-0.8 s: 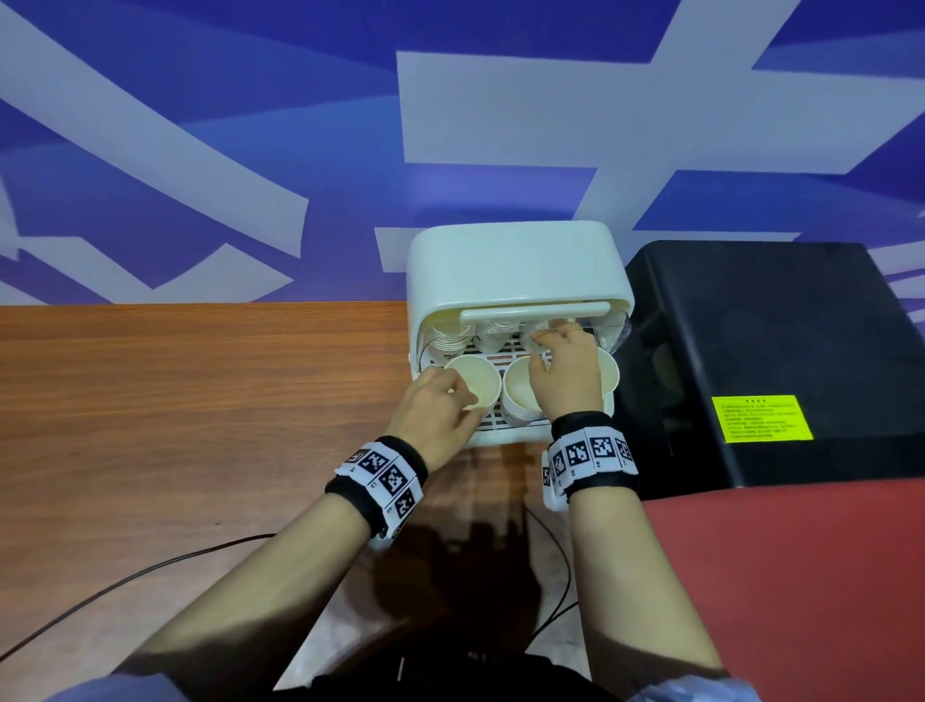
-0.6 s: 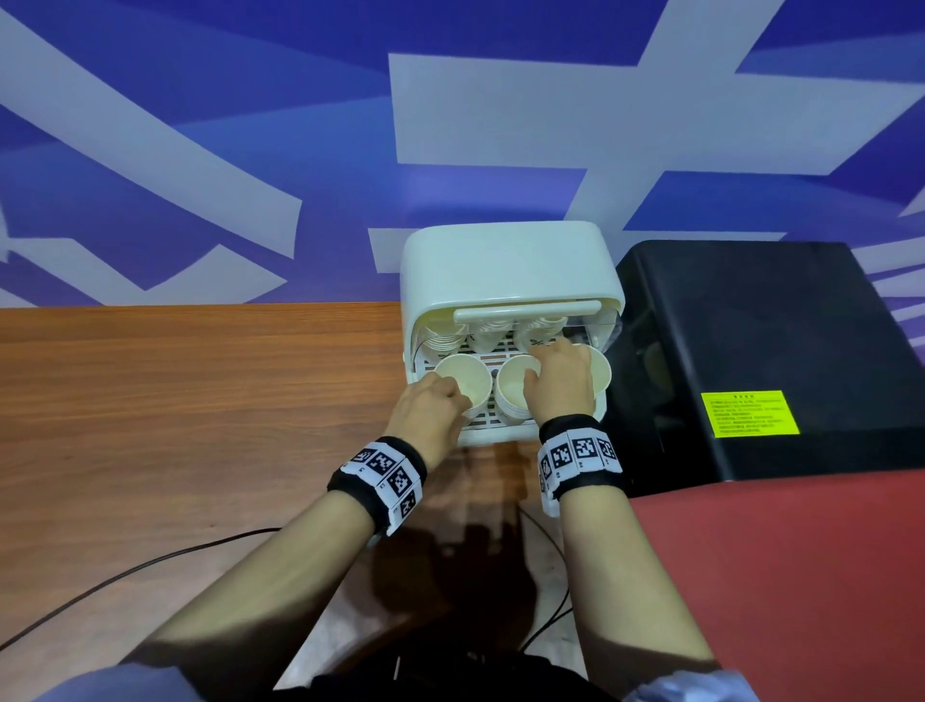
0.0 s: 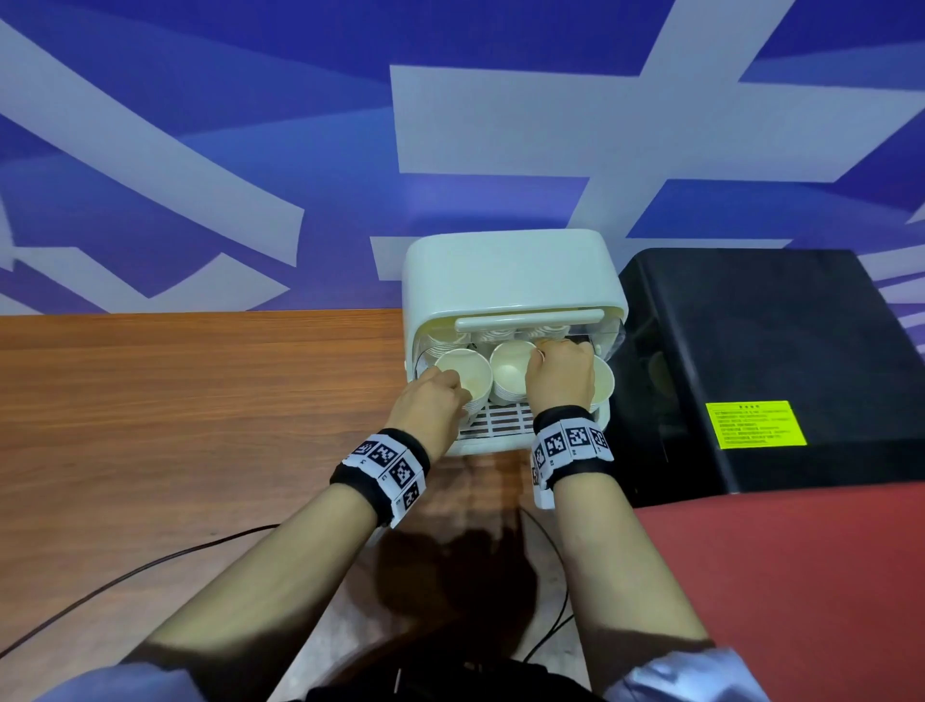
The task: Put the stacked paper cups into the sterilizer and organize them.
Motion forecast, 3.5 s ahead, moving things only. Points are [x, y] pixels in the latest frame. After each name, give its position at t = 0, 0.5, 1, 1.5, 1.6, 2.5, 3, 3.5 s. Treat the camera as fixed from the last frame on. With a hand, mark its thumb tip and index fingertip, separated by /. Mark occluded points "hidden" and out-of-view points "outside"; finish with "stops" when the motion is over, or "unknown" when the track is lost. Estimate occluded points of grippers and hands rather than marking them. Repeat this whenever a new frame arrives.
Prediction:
stack of white paper cups: [598, 382] [594, 383] [580, 362] [570, 357] stops
clear sterilizer lid with white handle: [528, 320] [528, 320] [528, 320] [528, 320] [528, 320] [513, 337] [513, 398] [512, 407]
left hand: [460, 410]/[459, 407] [448, 407]/[453, 406] [449, 411]/[458, 398] [447, 378]/[454, 375] [441, 364]/[449, 362] [469, 356]/[473, 346] [470, 441]/[473, 432] [465, 453]/[469, 449]
right hand: [543, 346]/[539, 354] [560, 395]/[563, 366] [574, 395]/[557, 365] [563, 374]/[555, 364] [565, 365]/[560, 355] [532, 372]/[535, 345] [543, 443]/[533, 424] [526, 452]/[521, 433]

